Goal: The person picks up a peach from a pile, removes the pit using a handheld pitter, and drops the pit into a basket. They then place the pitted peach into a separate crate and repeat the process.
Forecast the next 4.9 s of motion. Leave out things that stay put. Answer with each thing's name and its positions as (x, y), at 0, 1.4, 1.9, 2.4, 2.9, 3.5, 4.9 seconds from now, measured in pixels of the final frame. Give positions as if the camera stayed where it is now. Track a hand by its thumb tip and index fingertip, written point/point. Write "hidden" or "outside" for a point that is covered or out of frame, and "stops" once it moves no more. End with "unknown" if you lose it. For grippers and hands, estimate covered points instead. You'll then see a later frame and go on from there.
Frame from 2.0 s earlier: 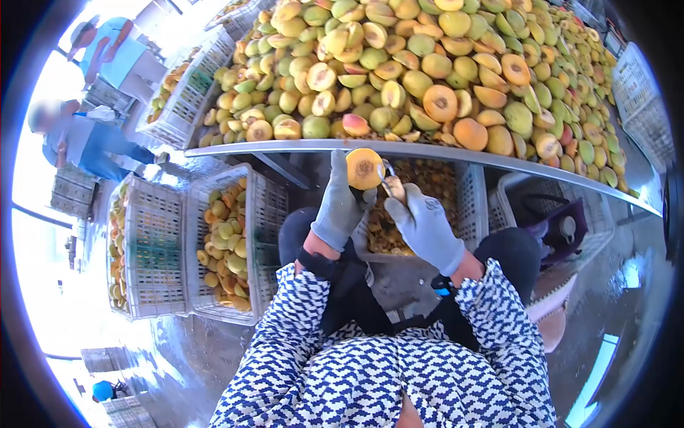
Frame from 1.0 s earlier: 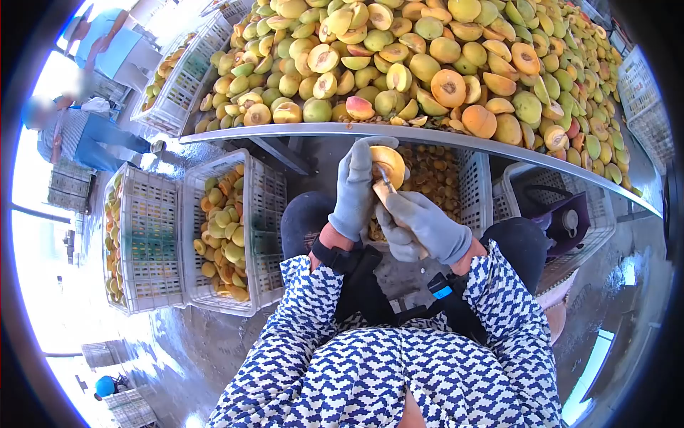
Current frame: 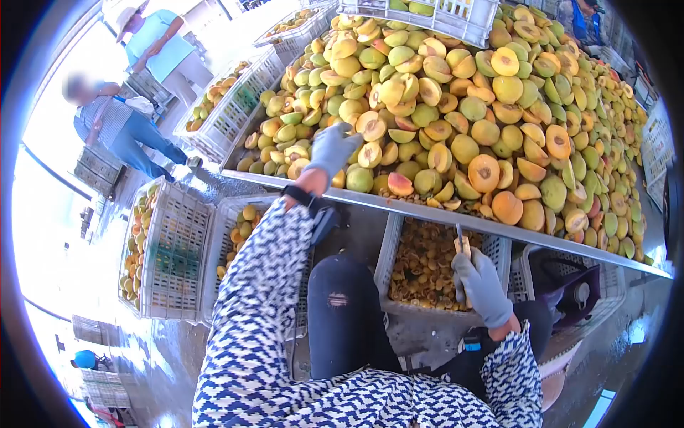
wooden-handled pitter: (462, 245) (411, 263) (413, 261) (407, 270) (407, 285) (443, 278) (433, 264)
yellow peach half: (371, 125) (394, 247) (405, 247) (403, 256) (413, 266) (280, 250) hidden
left hand: (359, 139)/(345, 133) (374, 231)/(394, 228) (386, 234)/(400, 226) (391, 243)/(401, 234) (394, 248)/(414, 243) (278, 238)/(284, 229) (392, 230)/(409, 230)
right hand: (458, 254)/(456, 267) (405, 279)/(417, 277) (406, 276)/(418, 273) (398, 286)/(403, 289) (414, 285)/(406, 309) (439, 291)/(446, 292) (427, 283)/(438, 279)

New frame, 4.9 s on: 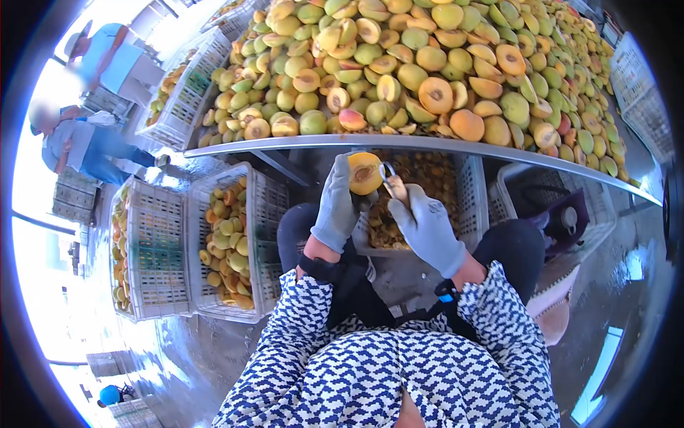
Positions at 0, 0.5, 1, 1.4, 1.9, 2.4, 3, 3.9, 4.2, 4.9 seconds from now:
wooden-handled pitter: (394, 185) (389, 187) (382, 198) (384, 206) (394, 205) (405, 179) (429, 171) (405, 177) (408, 178) (379, 193)
yellow peach half: (363, 173) (377, 171) (379, 178) (380, 187) (356, 174) hidden hidden hidden hidden hidden
yellow peach half: (306, 80) (306, 80) (306, 80) (306, 80) (306, 80) (306, 80) (334, 111) (391, 181) (367, 181) (365, 179)
left hand: (344, 157)/(364, 157) (356, 158)/(371, 154) (362, 163)/(377, 162) (361, 169)/(379, 170) (326, 159)/(352, 165) (246, 132)/(231, 124) (321, 88)/(312, 65) (379, 181)/(389, 173) (340, 167)/(368, 163) (340, 173)/(357, 158)
right hand: (392, 206)/(404, 200) (384, 204)/(397, 200) (379, 214)/(384, 224) (382, 217)/(386, 234) (401, 216)/(395, 238) (403, 200)/(416, 200) (425, 187)/(428, 181) (399, 195)/(404, 187) (391, 199)/(401, 196) (373, 208)/(385, 207)

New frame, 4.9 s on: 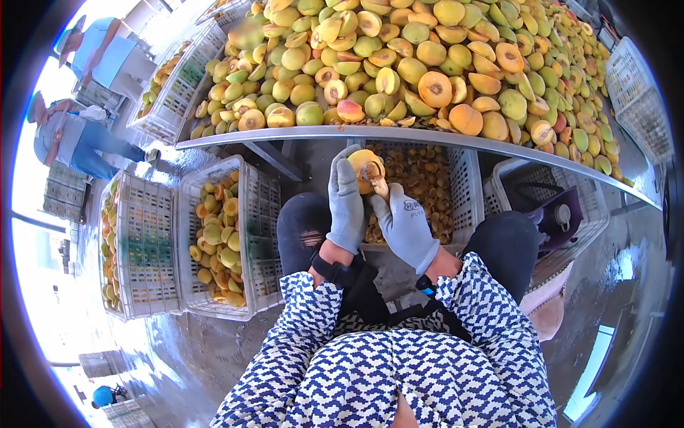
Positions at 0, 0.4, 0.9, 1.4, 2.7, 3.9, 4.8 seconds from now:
wooden-handled pitter: (379, 185) (376, 190) (376, 199) (409, 176) (413, 172) (379, 184) (399, 177)
yellow peach half: (366, 170) (368, 170) (378, 177) hidden hidden hidden hidden
yellow peach half: (335, 92) (335, 92) (335, 92) (335, 92) (361, 164) (369, 163) (333, 169)
left hand: (340, 163)/(357, 149) (350, 159)/(363, 151) (345, 155)/(382, 154) (208, 206)/(188, 191) (335, 147)/(365, 150) (350, 150)/(367, 149) (310, 145)/(335, 151)
right hand: (373, 199)/(385, 200) (369, 202)/(378, 201) (389, 197)/(379, 229) (419, 177)/(413, 206) (408, 187)/(411, 188) (374, 202)/(387, 193) (402, 188)/(400, 208)

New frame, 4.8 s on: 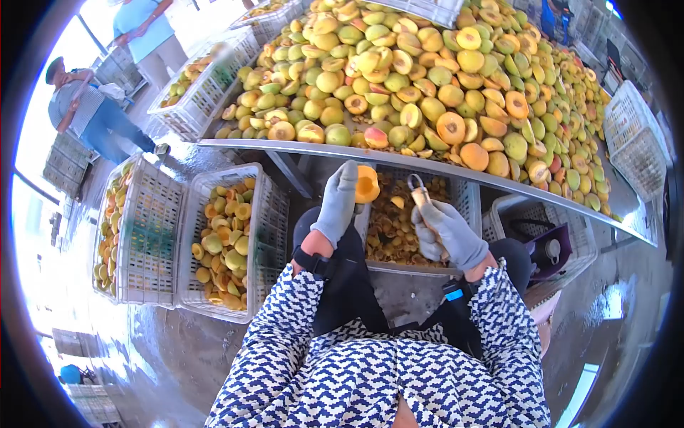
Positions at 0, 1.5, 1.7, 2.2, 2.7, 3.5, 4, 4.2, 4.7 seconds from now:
wooden-handled pitter: (421, 197) (445, 188) (438, 190) (428, 191) (429, 191) (423, 199) stops
yellow peach half: (356, 105) (342, 91) (368, 134) (406, 204) (405, 210) (409, 220) (405, 215) stops
left hand: (346, 161)/(365, 170) (362, 116)/(349, 96) (373, 136)/(365, 120) (410, 197)/(416, 185) (416, 203)/(418, 194) (413, 200)/(419, 202) stops
right hand: (423, 206)/(419, 223) (443, 200)/(440, 207) (431, 204)/(432, 206) (420, 206)/(425, 204) (421, 209)/(424, 207) (418, 217)/(424, 209) (420, 219)/(425, 214) (420, 215)/(425, 209) (417, 211)/(424, 205)

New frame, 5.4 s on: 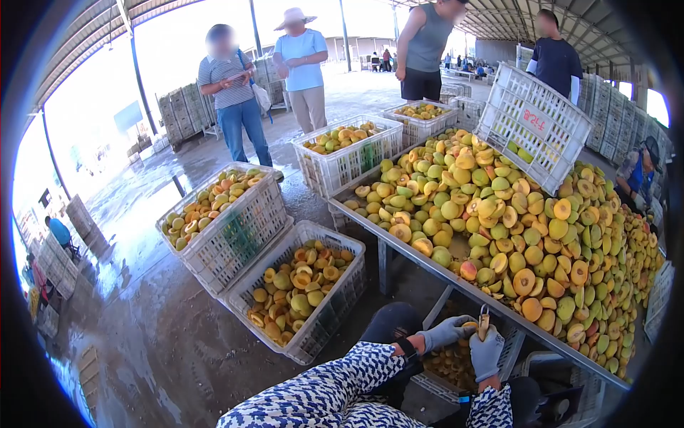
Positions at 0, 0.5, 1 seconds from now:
left hand: (476, 329)/(478, 327) (475, 324)/(476, 320) (466, 306)/(470, 309)

